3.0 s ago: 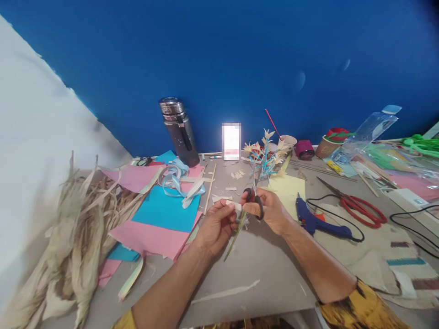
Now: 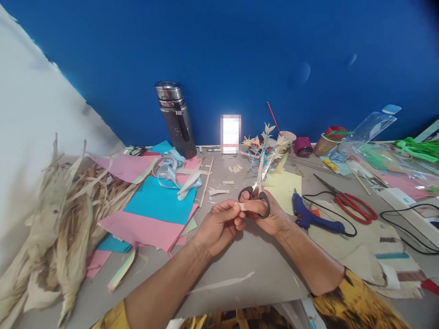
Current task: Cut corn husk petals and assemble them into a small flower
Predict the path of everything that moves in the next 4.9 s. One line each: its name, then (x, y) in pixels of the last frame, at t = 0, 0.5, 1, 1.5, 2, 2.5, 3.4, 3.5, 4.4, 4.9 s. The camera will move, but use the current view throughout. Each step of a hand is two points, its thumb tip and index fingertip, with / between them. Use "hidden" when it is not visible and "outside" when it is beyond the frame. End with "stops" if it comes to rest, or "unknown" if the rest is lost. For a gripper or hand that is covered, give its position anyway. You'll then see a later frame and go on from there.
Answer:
black-handled scissors: (257, 192) (256, 192) (256, 192) (247, 193) (235, 211) (234, 210) (238, 211) stops
pale corn husk petal piece: (242, 207) (240, 204) (237, 198) (229, 197) (220, 190) (219, 190) (219, 194) (219, 196) (218, 192) (216, 193)
left hand: (243, 206)/(242, 210) (240, 203)/(238, 210) (231, 196)/(225, 204) (230, 198)/(225, 200) (220, 197)/(216, 199) (221, 194)/(217, 199) (220, 195)/(214, 184) (220, 197)/(214, 182) (217, 191)/(210, 181) (217, 191)/(209, 183)
right hand: (242, 205)/(244, 199) (241, 208)/(243, 201) (242, 201)/(245, 195) (235, 203)/(238, 202) (233, 222)/(240, 233) (229, 220)/(244, 234) (240, 222)/(245, 236) (241, 224)/(249, 239) (238, 222)/(251, 233) (236, 227)/(250, 236)

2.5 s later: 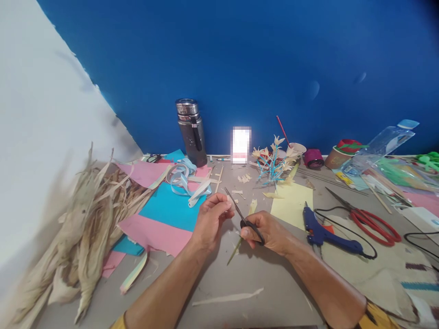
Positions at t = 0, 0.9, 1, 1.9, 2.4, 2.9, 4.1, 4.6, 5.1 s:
black-handled scissors: (244, 220) (248, 222) (248, 224) (249, 221) (248, 224) (252, 212) (260, 206) (243, 219) (244, 220)
pale corn husk petal piece: (230, 199) (230, 203) (230, 206) (229, 201) (227, 202) (229, 203) (242, 206) (229, 195) (229, 196)
left hand: (232, 204)/(227, 207) (231, 204)/(225, 193) (231, 206)/(225, 191) (228, 200)/(221, 190) (228, 200)/(220, 192) (230, 202)/(222, 191) (247, 210)/(242, 212) (235, 200)/(228, 204) (234, 201)/(227, 205)
right hand: (240, 230)/(254, 245) (250, 233)/(255, 248) (251, 235)/(259, 251) (248, 233)/(261, 245) (246, 237)/(260, 249) (244, 224)/(251, 229) (244, 213)/(249, 213) (238, 229)/(246, 245) (239, 231)/(248, 247)

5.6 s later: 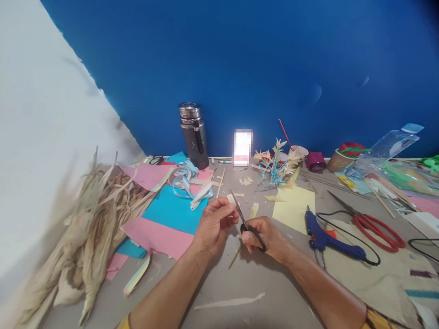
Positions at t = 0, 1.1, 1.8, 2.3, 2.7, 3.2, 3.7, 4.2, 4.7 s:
black-handled scissors: (245, 223) (246, 225) (252, 217) (252, 229) (251, 230) stops
pale corn husk petal piece: (231, 199) (232, 202) (236, 205) (233, 207) (231, 210) (231, 210) (231, 211) (230, 205) (228, 205)
left hand: (236, 206)/(229, 210) (237, 207)/(229, 214) (236, 210)/(231, 211) (231, 209)/(224, 212) (230, 210)/(223, 212) (229, 210)/(222, 212) (230, 212)/(223, 212) (227, 202)/(223, 206) (226, 201)/(220, 205)
right hand: (240, 235)/(251, 251) (240, 240)/(256, 251) (253, 221)/(248, 239) (258, 243)/(260, 257) (255, 244)/(262, 257) (252, 245)/(263, 259) (254, 247)/(263, 260) (250, 242)/(262, 257) (248, 244)/(261, 257)

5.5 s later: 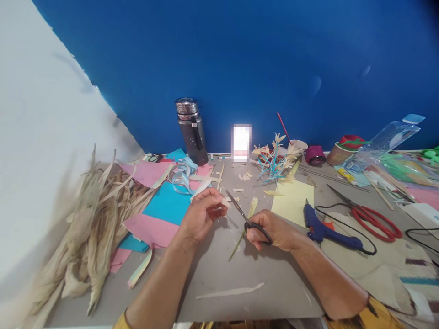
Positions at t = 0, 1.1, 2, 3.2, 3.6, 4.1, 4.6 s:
black-handled scissors: (248, 222) (265, 199) (268, 197) (281, 190) (275, 193) (275, 196) (271, 199)
pale corn husk petal piece: (226, 203) (251, 207) (252, 212) (251, 180) (261, 199) (258, 204) (256, 211)
left hand: (223, 198)/(218, 201) (254, 213)/(246, 216) (253, 216)/(246, 220) (255, 189)/(247, 187) (258, 205)/(255, 205) (253, 210)/(252, 210) (258, 215)/(253, 215)
right hand: (243, 235)/(258, 248) (250, 208)/(253, 207) (257, 204)/(256, 207) (267, 192)/(267, 193) (263, 201)/(262, 197) (261, 207)/(259, 197) (259, 212)/(259, 205)

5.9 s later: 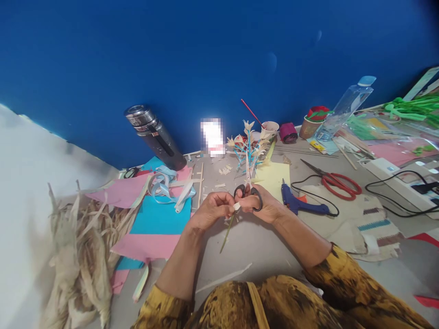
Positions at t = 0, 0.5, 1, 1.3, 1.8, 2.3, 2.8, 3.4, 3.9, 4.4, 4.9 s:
black-handled scissors: (249, 189) (249, 184) (250, 185) (252, 182) (253, 182) (251, 184) (253, 184) (250, 185) (249, 185) (248, 187) (240, 197)
pale corn husk petal piece: (237, 207) (236, 200) (236, 200) (239, 197) (220, 178) (220, 171) stops
small rectangular corn husk strip: (221, 186) (221, 186) (221, 186) (221, 186) (221, 186) (221, 186) (221, 186) (222, 186) (222, 186) (232, 195) (233, 201)
left hand: (236, 210)/(232, 211) (236, 204)/(233, 204) (238, 204)/(232, 204) (238, 199)/(234, 202) (221, 182)/(216, 184) (217, 174)/(218, 173) (194, 194)/(196, 192) (222, 188)/(224, 188) (219, 188)/(222, 190) (231, 199)/(227, 194) (233, 203)/(232, 206)
right hand: (240, 202)/(240, 198) (238, 196)/(239, 191) (239, 195)/(241, 191) (240, 189)/(245, 188) (240, 188)/(244, 190) (239, 191)/(242, 191) (239, 191)/(243, 192) (237, 191)/(242, 192) (236, 192)/(241, 192) (234, 196)/(238, 190) (235, 203)/(236, 198)

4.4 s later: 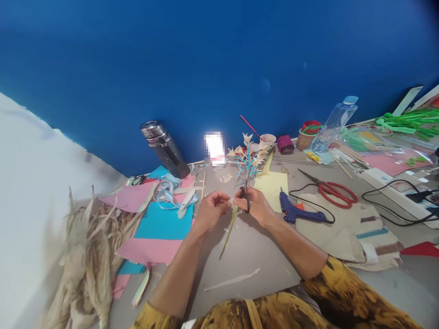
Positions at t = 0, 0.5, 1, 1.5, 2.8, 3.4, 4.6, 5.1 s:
black-handled scissors: (246, 193) (240, 203) (239, 205) (245, 197) (240, 204) (239, 206) (241, 203) hidden
left hand: (231, 205)/(227, 200) (233, 208)/(232, 212) (228, 212)/(231, 214) (222, 209)/(229, 201) (232, 210)/(231, 218) (230, 212)/(231, 218) (230, 210)/(230, 217) (227, 208)/(229, 214)
right hand: (233, 202)/(237, 196) (235, 210)/(236, 204) (234, 210)/(239, 209) (236, 204)/(239, 202) (235, 208)/(236, 204) (238, 212)/(235, 204) (237, 208)/(236, 201) unknown

